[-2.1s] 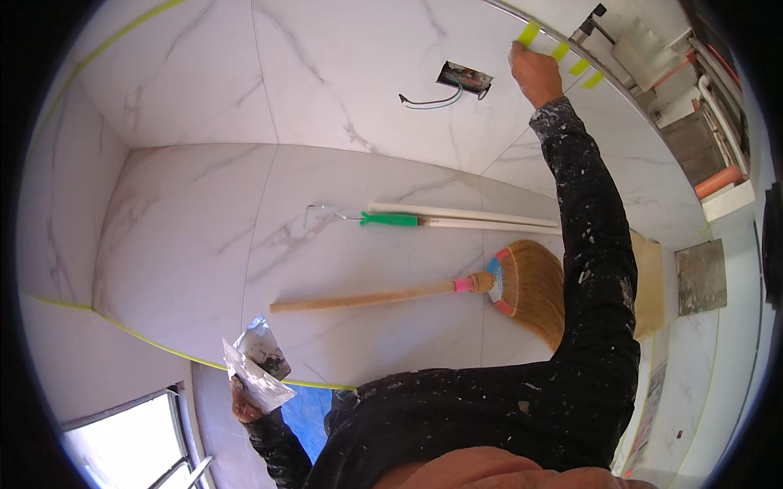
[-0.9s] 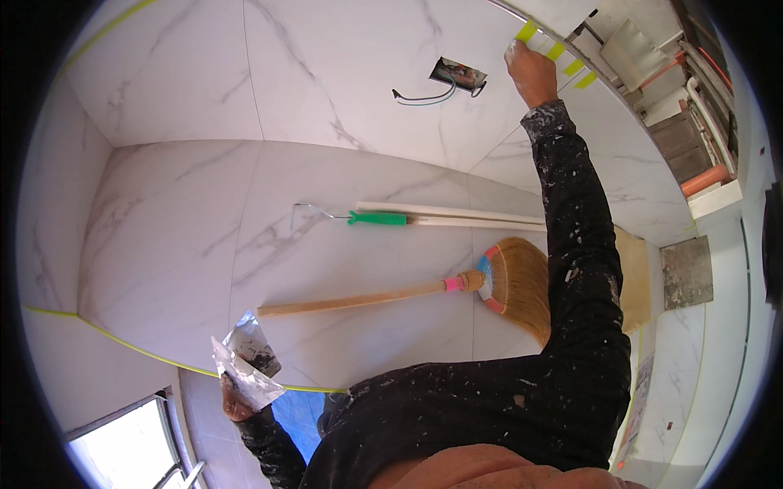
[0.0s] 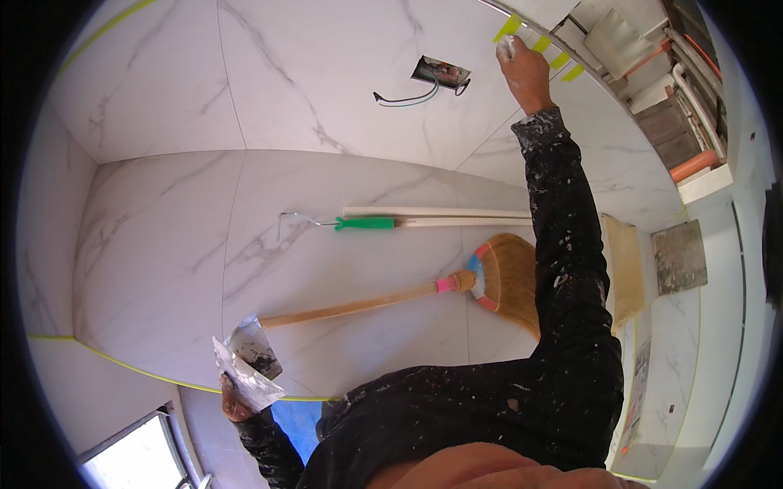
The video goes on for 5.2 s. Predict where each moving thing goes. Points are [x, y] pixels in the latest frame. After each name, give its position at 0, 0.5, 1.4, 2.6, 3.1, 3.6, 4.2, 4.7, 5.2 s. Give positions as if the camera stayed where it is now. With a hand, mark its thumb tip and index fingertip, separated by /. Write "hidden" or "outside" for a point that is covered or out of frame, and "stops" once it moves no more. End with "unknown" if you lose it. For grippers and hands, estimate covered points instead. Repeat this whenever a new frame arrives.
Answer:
pair of metal putty knives: [248, 364] [251, 367] [246, 361] [276, 374] [275, 363] [277, 359] [260, 353] [264, 322] [294, 343]
yellow masking tape piece: [508, 28] [513, 32] [516, 28] [436, 164] [424, 279] [444, 291] [391, 222] [417, 216] [399, 194]
left hand: [222, 384]/[227, 357] [224, 385]/[229, 362] [218, 381]/[227, 356] [232, 403]/[238, 361] [234, 401]/[239, 357] [236, 389]/[244, 346] [246, 369]/[233, 326] [254, 341]/[232, 303] [259, 375]/[261, 326]
right hand: [501, 47]/[507, 42] [493, 50]/[502, 50] [515, 32]/[527, 22] [426, 135]/[426, 148] [404, 261]/[399, 272] [447, 272]/[439, 293] [398, 226]/[388, 226] [419, 214]/[425, 223] [400, 215]/[402, 211]

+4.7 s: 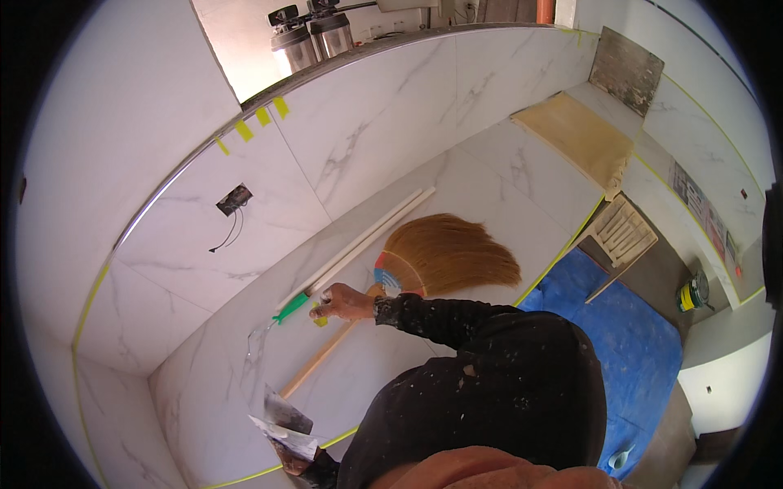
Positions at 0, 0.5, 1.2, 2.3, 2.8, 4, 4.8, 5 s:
pair of metal putty knives: [285, 425] [297, 429] [304, 437] [301, 426] stops
thin yellow tape sliver: [223, 147] [223, 147] [223, 147] [223, 147] [223, 147] [300, 218] [320, 276] [320, 276]
left hand: [283, 438]/[265, 424] [285, 453]/[278, 429] [293, 461]/[287, 439] [288, 447]/[284, 428] [290, 448]/[284, 428] [289, 450]/[285, 431] stops
right hand: [315, 315]/[332, 312] [317, 318]/[320, 312] [247, 126]/[249, 123] [226, 120]/[221, 115] [229, 113]/[221, 106] [294, 204]/[297, 197] [247, 117]/[243, 104] [247, 128]/[239, 105]

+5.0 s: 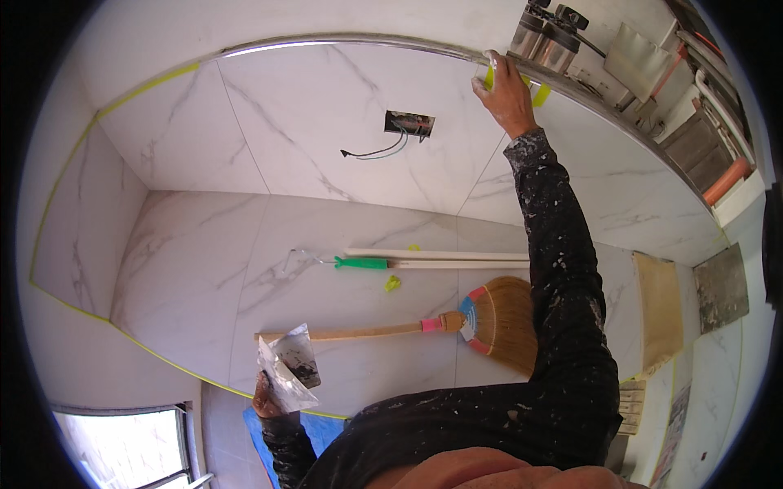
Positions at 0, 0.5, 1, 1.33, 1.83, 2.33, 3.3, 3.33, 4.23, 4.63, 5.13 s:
right hand: [479, 78]/[490, 54] [480, 77]/[490, 52] [490, 83]/[484, 70] [491, 68]/[491, 62] [477, 57]/[480, 50] [467, 48]/[472, 44] [466, 50]/[474, 45] [466, 52]/[474, 47] [505, 53]/[502, 45] [499, 66]/[489, 47] [499, 66]/[485, 46]

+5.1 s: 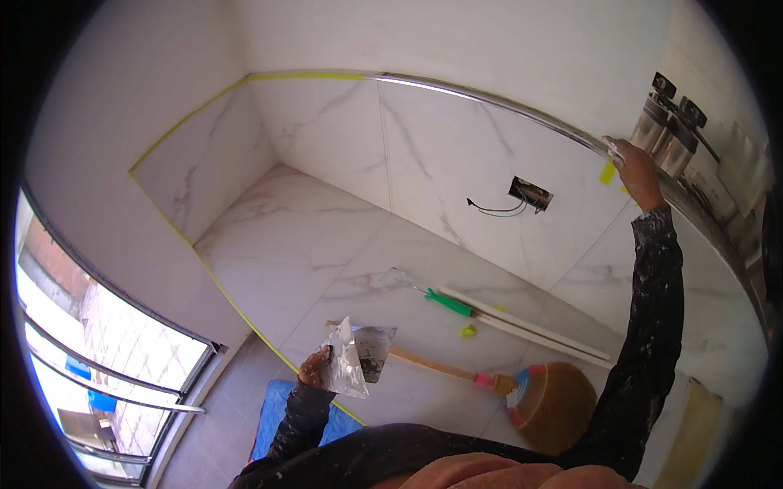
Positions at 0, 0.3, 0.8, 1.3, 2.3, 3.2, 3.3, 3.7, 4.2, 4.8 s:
right hand: [616, 157]/[608, 137] [616, 154]/[611, 136] [616, 149]/[612, 130] [617, 149]/[601, 122] [618, 145]/[599, 118] [625, 146]/[628, 141] [623, 149]/[628, 142] [608, 180]/[623, 181] [610, 178]/[621, 181] [602, 182]/[610, 178]

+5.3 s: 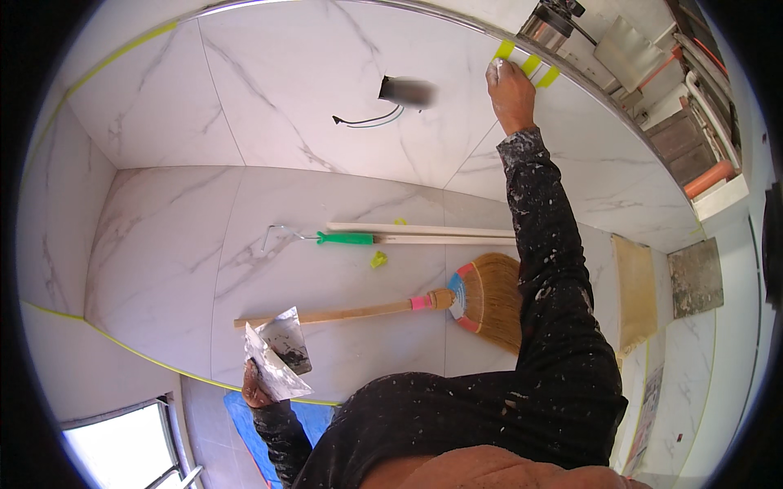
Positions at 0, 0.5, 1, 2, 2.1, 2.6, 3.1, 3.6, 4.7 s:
yellow masking tape strip: [504, 50] [499, 51] [511, 48] [544, 89] [532, 87] [412, 220] stops
right hand: [491, 67]/[499, 69] [503, 69]/[515, 69] [521, 50]/[528, 48] [554, 61]/[547, 63] [539, 75]/[530, 78] [511, 96]/[511, 95] [510, 73]/[518, 79] [517, 75]/[521, 75] [542, 63]/[550, 60]

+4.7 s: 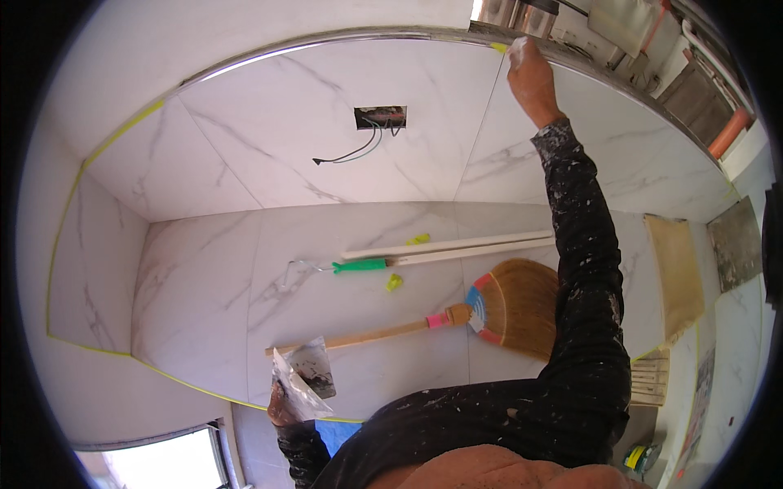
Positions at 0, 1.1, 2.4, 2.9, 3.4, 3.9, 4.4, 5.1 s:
yellow masking tape strip: [516, 63] [516, 63] [516, 63] [516, 63] [519, 56] [528, 51] [537, 37] [431, 327]
right hand: [512, 50]/[520, 45] [511, 84]/[523, 83] [510, 84]/[517, 79] [528, 74]/[541, 72] [525, 66]/[533, 57] [547, 47]/[540, 45] [546, 31]/[532, 32] [431, 310]/[429, 314]

